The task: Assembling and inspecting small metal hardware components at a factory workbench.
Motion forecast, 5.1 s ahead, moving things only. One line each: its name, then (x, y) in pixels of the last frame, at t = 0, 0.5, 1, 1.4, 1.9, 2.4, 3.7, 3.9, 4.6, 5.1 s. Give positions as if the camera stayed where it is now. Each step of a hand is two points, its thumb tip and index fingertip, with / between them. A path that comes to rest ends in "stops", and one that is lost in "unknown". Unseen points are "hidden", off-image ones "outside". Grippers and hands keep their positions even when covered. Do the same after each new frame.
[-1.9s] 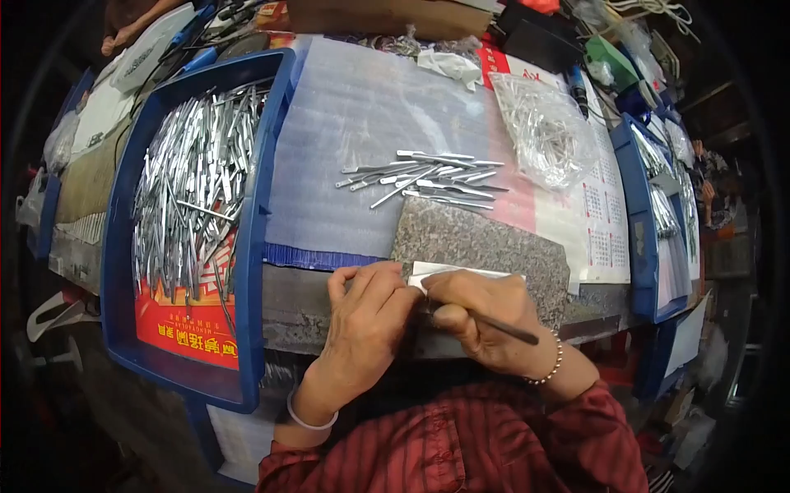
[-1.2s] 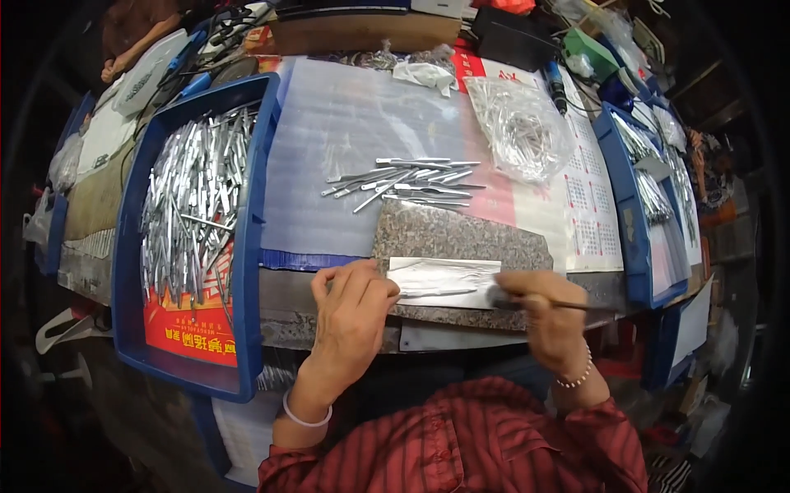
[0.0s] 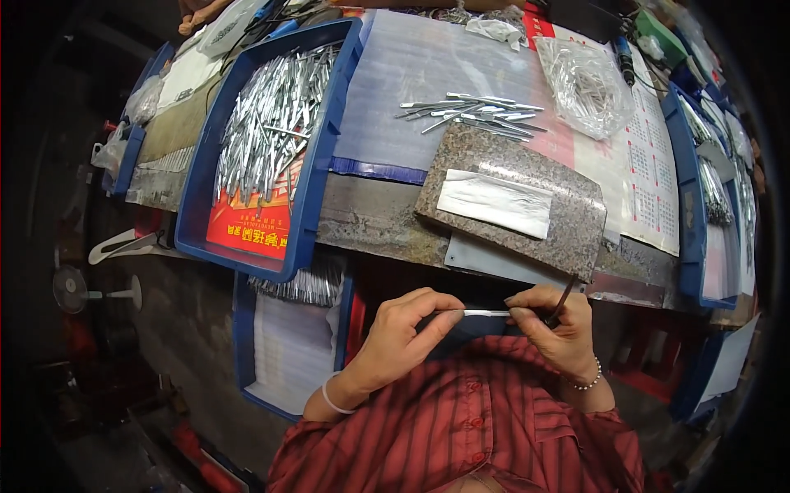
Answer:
small dark hammer with thin handle: (559, 306) (549, 308) (613, 250) (534, 213) (511, 213) (647, 276) (616, 249) (623, 256) (608, 272) (538, 290)
granite slab with white pad: (512, 201) (512, 201) (512, 201) (512, 201) (512, 201) (512, 201) (515, 204) (515, 207) (514, 226) (515, 224)
slim silver metal strip: (486, 313) (480, 314) (515, 250) (475, 217) (470, 244) (465, 275) hidden hidden hidden hidden
left hand: (451, 314)/(457, 306) (453, 314)/(456, 313) (470, 251)/(475, 239) (463, 218)/(467, 203) (453, 220)/(460, 205) (417, 273)/(413, 267) (436, 207)/(413, 170) (444, 227)/(407, 182) (456, 270)/(420, 220) (471, 287)/(469, 248)
right hand: (515, 314)/(511, 305) (503, 314)/(501, 307) (567, 251)/(559, 247) (509, 207)/(502, 192) (466, 210)/(475, 193) (642, 275)/(605, 244) (594, 258)/(600, 241) (592, 259)/(597, 244) (590, 273)/(597, 254) (540, 300)/(536, 271)

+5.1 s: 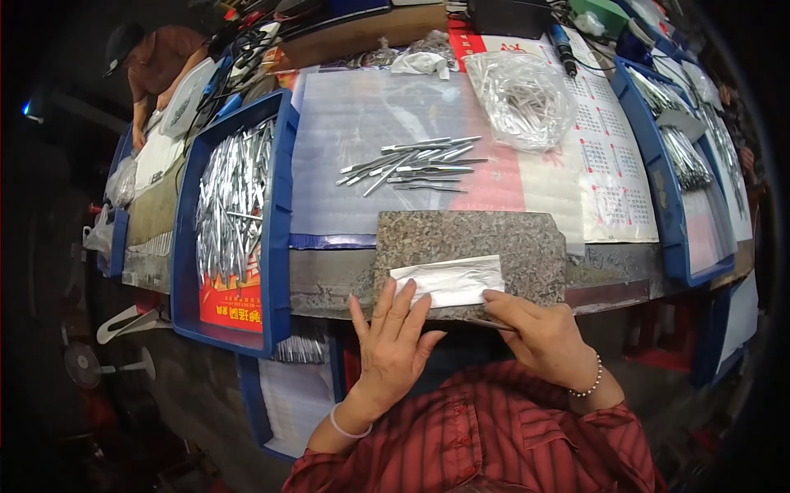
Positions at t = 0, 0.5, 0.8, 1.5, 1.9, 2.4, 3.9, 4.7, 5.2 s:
small dark hammer with thin handle: (500, 325) (556, 328) (537, 357) (599, 298) (548, 339) (533, 100) (550, 305) (486, 344) (492, 360)
slim silver metal strip: hidden hidden hidden hidden (471, 364) (427, 375) (492, 376) (453, 365) (463, 372)
left hand: (438, 332)/(426, 299) (403, 213)/(403, 191) (397, 145)/(394, 142) (482, 286)/(494, 278) (453, 367)/(458, 348) (407, 367)/(414, 369) (491, 366)/(495, 360) (436, 349)/(446, 340) (446, 357)/(455, 355)
right hand: (505, 333)/(492, 309) (524, 331)/(519, 323) (516, 365)/(507, 352) (557, 316)/(562, 278) (497, 374)/(496, 363) (534, 115)/(528, 109) (497, 330)/(495, 303) (468, 389)/(454, 374) (475, 384)/(465, 367)

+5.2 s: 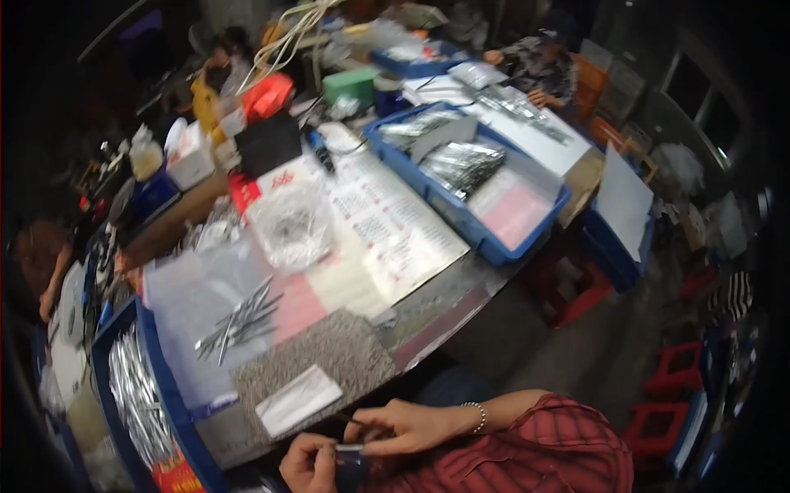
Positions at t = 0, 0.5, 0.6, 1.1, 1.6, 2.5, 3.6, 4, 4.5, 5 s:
small dark hammer with thin handle: (368, 429) (393, 434) (399, 437) (401, 464) (366, 407) (314, 388) (307, 430) (305, 394) (357, 384) (366, 399)
slim silver metal strip: (349, 449) (355, 445) (353, 444) (346, 443) (323, 412) (315, 401) (290, 417) (300, 407) (300, 409) (326, 445)
left hand: (328, 444)/(333, 440) (319, 436)/(328, 423) (321, 435)/(330, 423) (323, 436)/(330, 428) (302, 427)/(295, 422) (303, 419)/(294, 411) (287, 425)/(280, 418) (287, 423)/(279, 416) (282, 433)/(274, 429) (309, 462)/(300, 461)
right hand: (365, 452)/(352, 444) (386, 439)/(356, 432) (385, 442)/(356, 435) (376, 453)/(357, 446) (349, 428)/(334, 395) (305, 397)/(307, 376) (293, 439)/(275, 424) (290, 401)/(302, 389) (343, 380)/(336, 369) (349, 423)/(338, 418)

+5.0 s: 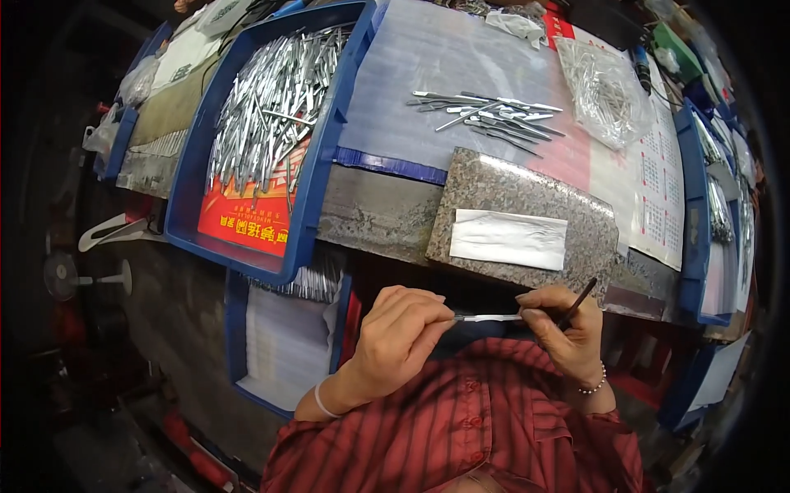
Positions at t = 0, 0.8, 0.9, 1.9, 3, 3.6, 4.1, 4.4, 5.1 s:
small dark hammer with thin handle: (571, 311) (584, 309) (588, 307) (535, 282) (544, 345) (528, 337) (504, 321) (470, 324) (502, 363)
slim silver metal strip: (488, 318) (507, 313) (511, 308) (480, 245) hidden hidden hidden hidden hidden
left hand: (444, 319)/(445, 314) (471, 317)/(478, 304) (473, 311)/(480, 300) (466, 262)/(472, 246) (306, 307)/(305, 307) (329, 305)/(328, 298) (382, 333)/(359, 304) (382, 344)/(371, 319) (426, 228)/(437, 208)
right hand: (528, 314)/(523, 301) (542, 308)/(538, 297) (548, 304)/(544, 292) (480, 270)/(488, 250) (509, 337)/(499, 332) (493, 337)/(486, 330) (478, 324)/(473, 323) (452, 322)/(444, 321) (482, 373)/(475, 360)

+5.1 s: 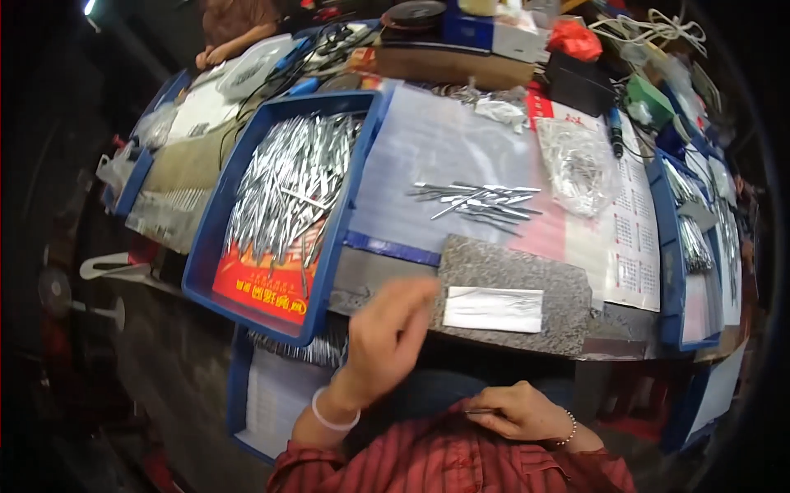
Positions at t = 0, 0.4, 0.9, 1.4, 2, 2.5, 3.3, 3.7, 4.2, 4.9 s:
small dark hammer with thin handle: (490, 412) (510, 408) (561, 384) (578, 180) (598, 287) (535, 404) (518, 414) (524, 426) (572, 334) (584, 323)
slim silver metal strip: hidden hidden (479, 203) (458, 398) (473, 382) (496, 370) (489, 366) (486, 372) (493, 322) (499, 324)
left hand: (421, 304)/(430, 287) (457, 185)/(455, 181) (465, 209)/(460, 204) (440, 380)/(445, 377) (452, 355)/(464, 356) (482, 351)/(498, 345) (478, 351)/(494, 349) (479, 363)/(488, 358) (467, 326)/(470, 317) (468, 332)/(473, 319)
right hand: (473, 421)/(466, 411) (499, 417)/(494, 405) (546, 389)/(542, 377) (583, 193)/(577, 189) (573, 296)/(574, 280) (515, 387)/(513, 371) (504, 390)/(501, 370) (508, 395)/(502, 377) (572, 339)/(551, 314) (567, 319)/(552, 304)

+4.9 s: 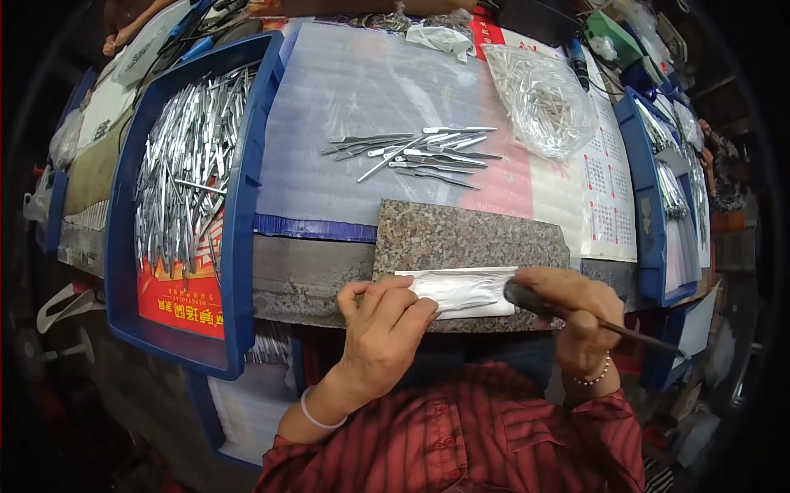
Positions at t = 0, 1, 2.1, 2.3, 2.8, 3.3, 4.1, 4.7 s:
small dark hammer with thin handle: (578, 317) (538, 362) (540, 340) (533, 350) (516, 360) (470, 356) (413, 381) (494, 378)
slim silver metal strip: (464, 307) (432, 314) (458, 372) (454, 383) (444, 384) (364, 383) hidden hidden
left hand: (427, 318)/(431, 307) (401, 322)/(407, 308) (414, 380)/(417, 380) (413, 392)/(416, 392) (406, 394)/(409, 388) (336, 397)/(334, 393) (285, 379)/(284, 373) (442, 135)/(431, 131)
right hand: (558, 314)/(534, 290) (453, 350)/(454, 318) (495, 366)/(486, 357) (486, 377)/(480, 367) (475, 378)/(470, 368) (443, 370)/(436, 360) (416, 396)/(413, 383) (479, 393)/(473, 380)

